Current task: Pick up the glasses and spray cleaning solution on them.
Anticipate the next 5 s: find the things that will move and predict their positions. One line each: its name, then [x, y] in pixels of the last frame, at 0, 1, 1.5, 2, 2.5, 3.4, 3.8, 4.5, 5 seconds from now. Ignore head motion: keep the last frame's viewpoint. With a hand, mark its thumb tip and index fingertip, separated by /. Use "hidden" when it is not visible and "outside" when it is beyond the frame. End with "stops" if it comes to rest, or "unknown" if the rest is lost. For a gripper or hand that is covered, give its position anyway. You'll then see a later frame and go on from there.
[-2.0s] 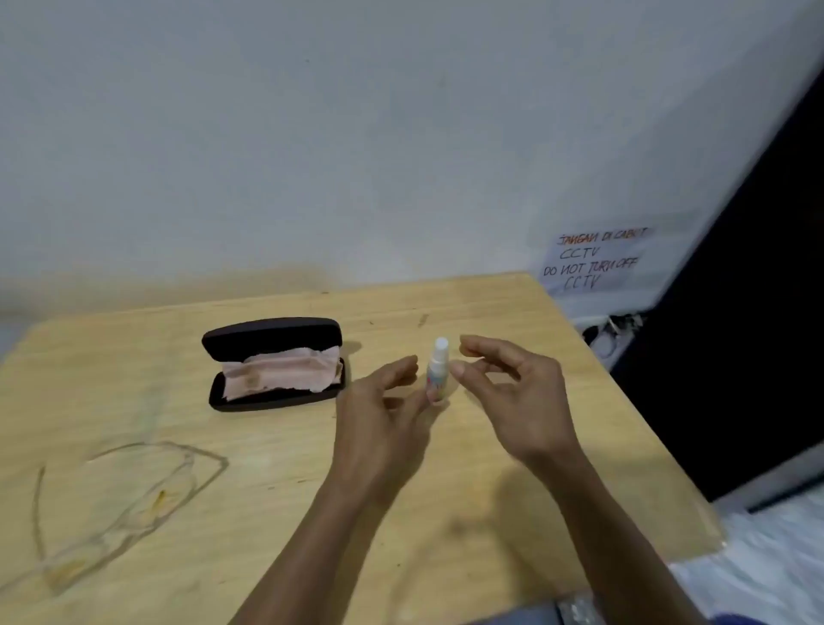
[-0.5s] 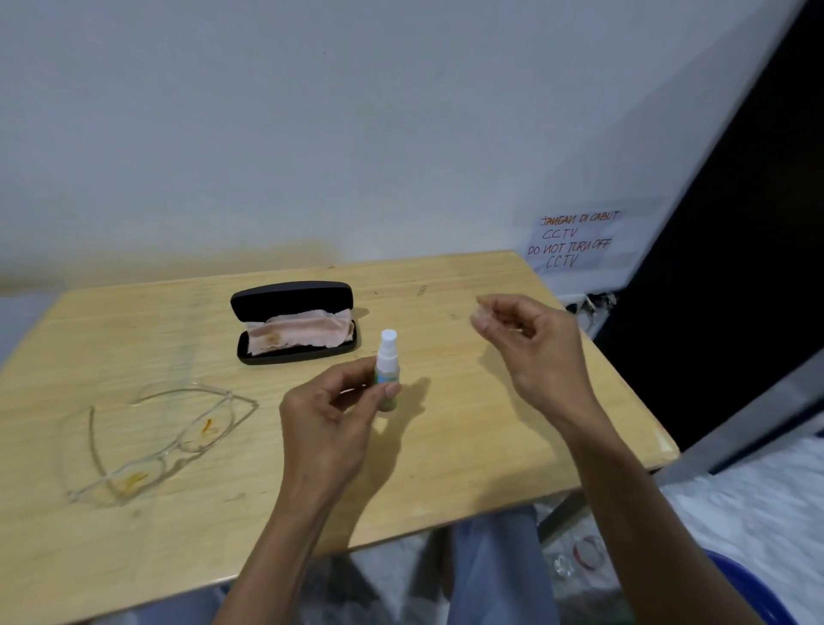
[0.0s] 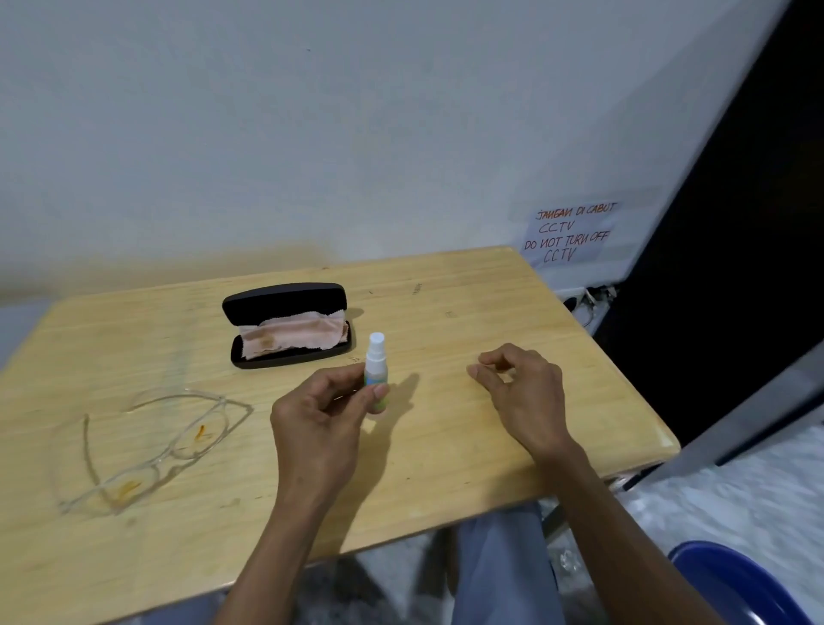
small spray bottle with colorful label: [376, 372] [339, 382] [348, 409] [342, 388] [293, 358] [321, 349] [330, 358] [338, 429] [372, 415]
clear-framed glasses: [160, 457] [160, 457] [184, 441] [164, 388] [207, 369] [242, 368] [235, 365] [216, 343] [204, 343]
left hand: [383, 389]/[372, 366] [278, 409]/[252, 382] [165, 444]/[161, 434] [124, 389]/[126, 387] [171, 372]/[181, 370] [216, 366]/[208, 378] [202, 363]/[199, 372] [183, 334]/[179, 346] [160, 342]/[175, 347]
right hand: [472, 368]/[480, 364] [340, 353]/[334, 323] [341, 366]/[317, 345] [322, 352]/[318, 308] [271, 342]/[243, 285] [261, 313]/[244, 273] [273, 324]/[258, 290] [275, 402]/[256, 370] [353, 369]/[338, 352]

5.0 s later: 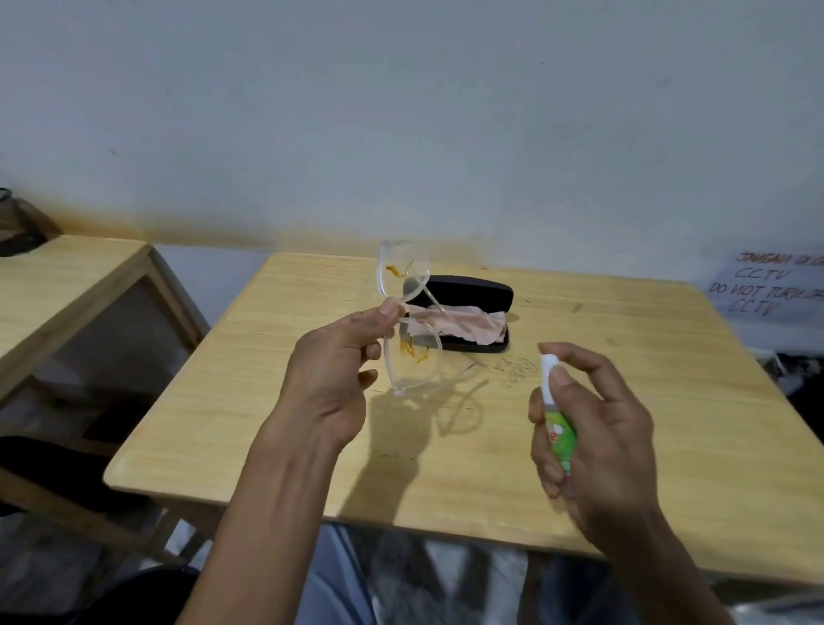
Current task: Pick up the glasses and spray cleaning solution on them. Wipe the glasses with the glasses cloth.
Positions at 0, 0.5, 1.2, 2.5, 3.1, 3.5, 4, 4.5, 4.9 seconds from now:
small spray bottle with colorful label: [558, 420] [543, 415] [608, 360] [602, 332] stops
clear-framed glasses: [407, 313] [428, 326] [399, 347] [386, 340] [363, 328] [360, 320] [370, 331] [421, 358] [438, 370]
pink glasses cloth: [457, 323] [457, 323] [457, 323] [457, 323] [457, 323] [444, 316] [470, 316] [484, 322] [473, 344]
left hand: [405, 304]/[405, 311] [424, 327]/[429, 330] [394, 339]/[389, 349] [379, 327]/[377, 337] [363, 330]/[361, 336] [360, 328]/[358, 328] [368, 334]/[367, 340] [415, 355]/[414, 369] [434, 361]/[431, 383]
right hand: [560, 370]/[544, 351] [545, 366]/[539, 352] [624, 312]/[611, 304] [603, 313]/[622, 299] [481, 313]/[483, 304] [476, 312]/[474, 313] [476, 295]/[486, 305] [473, 295]/[484, 307] [458, 320]/[455, 328]

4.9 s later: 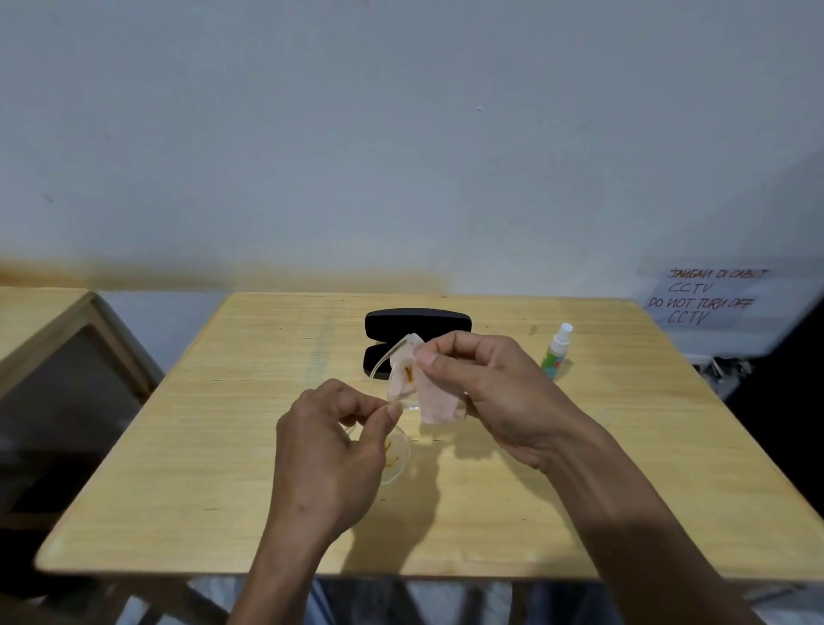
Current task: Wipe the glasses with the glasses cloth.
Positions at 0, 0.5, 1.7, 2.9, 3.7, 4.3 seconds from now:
clear-framed glasses: [398, 411] [400, 424] [401, 427] [399, 423] [404, 429] [411, 430]
pink glasses cloth: [429, 385] [407, 384] [424, 392] [435, 398] [430, 391] [438, 382]
left hand: [396, 400]/[393, 423] [401, 409]/[399, 427] [403, 411]/[399, 428] [401, 414]/[397, 430] [405, 415]/[403, 432] [413, 416]/[406, 438]
right hand: [416, 358]/[413, 367] [415, 375]/[411, 364] [417, 400]/[416, 378] [435, 405]/[436, 386] [415, 407]/[421, 382] [435, 374]/[443, 366]

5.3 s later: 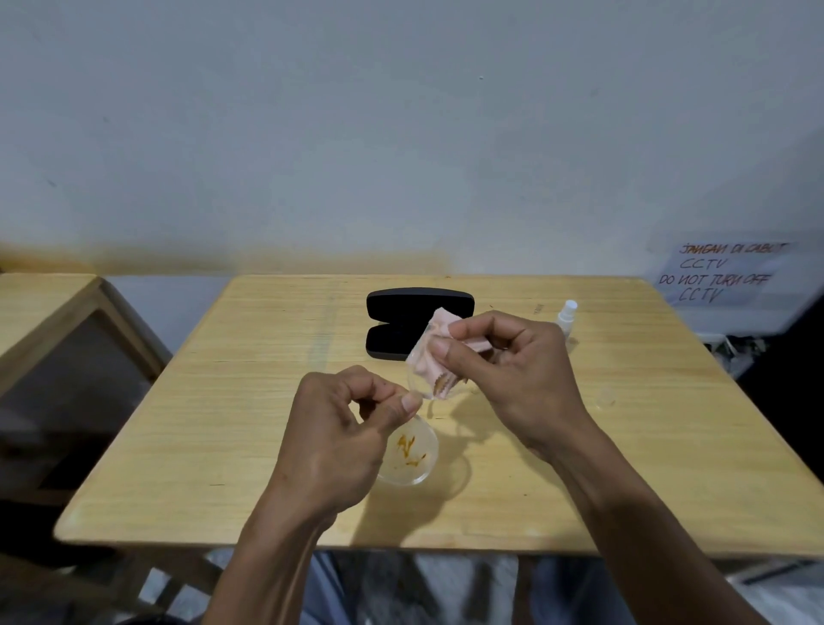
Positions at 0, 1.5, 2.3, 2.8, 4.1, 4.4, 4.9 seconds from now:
clear-framed glasses: [416, 405] [382, 364] [395, 358] [386, 363] [382, 363] [379, 362] [395, 367]
pink glasses cloth: [440, 353] [447, 355] [412, 401] [408, 413] [407, 416] [424, 410] [414, 403]
left hand: [419, 394]/[412, 413] [378, 355]/[376, 368] [396, 358]/[394, 369] [386, 355]/[380, 386] [386, 358]/[378, 382] [383, 357]/[373, 388] [397, 369]/[395, 389]
right hand: [435, 346]/[445, 337] [463, 356]/[462, 357] [394, 396]/[401, 389] [391, 425]/[399, 407] [392, 428]/[399, 414] [422, 409]/[428, 398] [398, 401]/[406, 394]

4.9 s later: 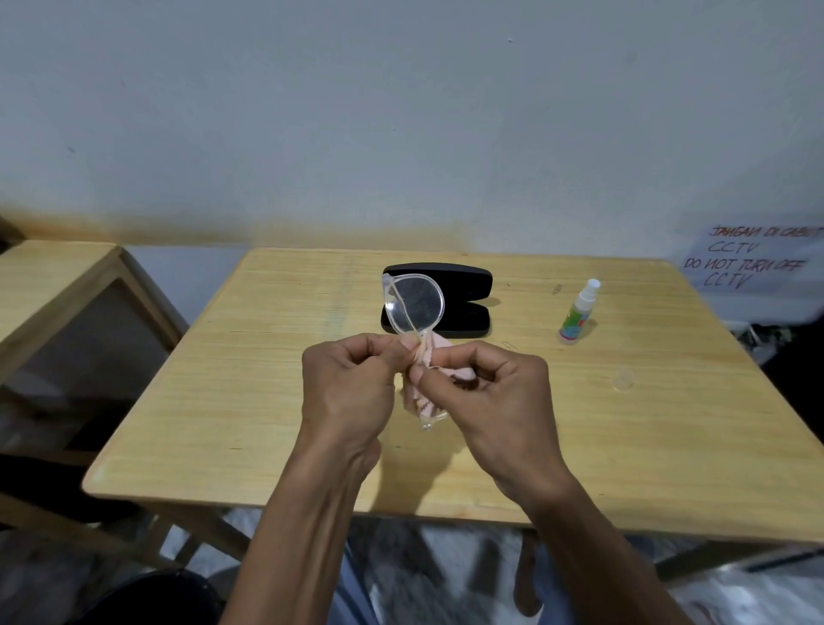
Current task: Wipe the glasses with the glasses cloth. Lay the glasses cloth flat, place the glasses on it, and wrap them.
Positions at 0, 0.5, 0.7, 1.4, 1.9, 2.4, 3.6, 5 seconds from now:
clear-framed glasses: [413, 338] [393, 334] [409, 340] [399, 339] [402, 341] [416, 349] [329, 340] [323, 365]
pink glasses cloth: [433, 374] [439, 384] [443, 369] [429, 390] [429, 392] [450, 368] [503, 367] [476, 388]
left hand: [415, 340]/[413, 360] [396, 327]/[386, 359] [412, 335]/[402, 361] [401, 335]/[392, 358] [404, 335]/[392, 360] [413, 349]/[407, 372] [328, 332]/[321, 347] [459, 397]/[459, 409]
right hand: [416, 371]/[424, 365] [433, 384]/[442, 376] [437, 362]/[445, 354] [425, 402]/[425, 371] [424, 400]/[420, 365] [448, 369]/[451, 345] [516, 357]/[510, 341] [486, 398]/[473, 383]

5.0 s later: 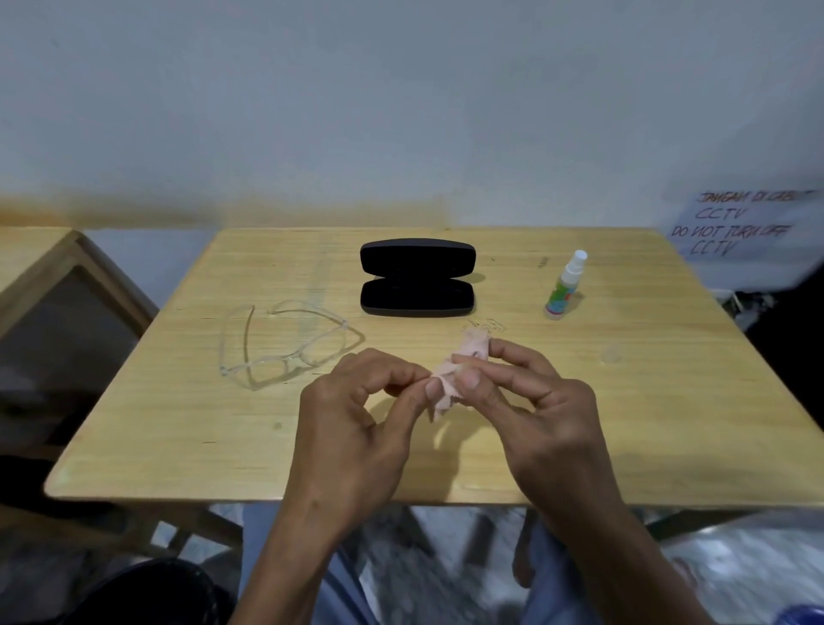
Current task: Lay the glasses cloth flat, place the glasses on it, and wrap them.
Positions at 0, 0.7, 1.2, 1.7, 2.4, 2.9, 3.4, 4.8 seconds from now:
pink glasses cloth: [457, 371] [461, 389] [479, 405] [443, 403] [435, 389] [450, 318] [442, 363] [438, 397]
left hand: [440, 382]/[439, 395] [383, 349]/[396, 375] [437, 365]/[416, 346] [425, 353]/[427, 357] [357, 334]/[368, 336] [361, 261]/[370, 268] [376, 396]/[383, 393] [365, 432]/[368, 417]
right hand: [467, 382]/[454, 367] [515, 351]/[513, 358] [473, 329]/[470, 343] [430, 385]/[445, 332] [501, 367]/[499, 367] [525, 260]/[523, 268] [509, 401]/[509, 401] [478, 418]/[482, 416]

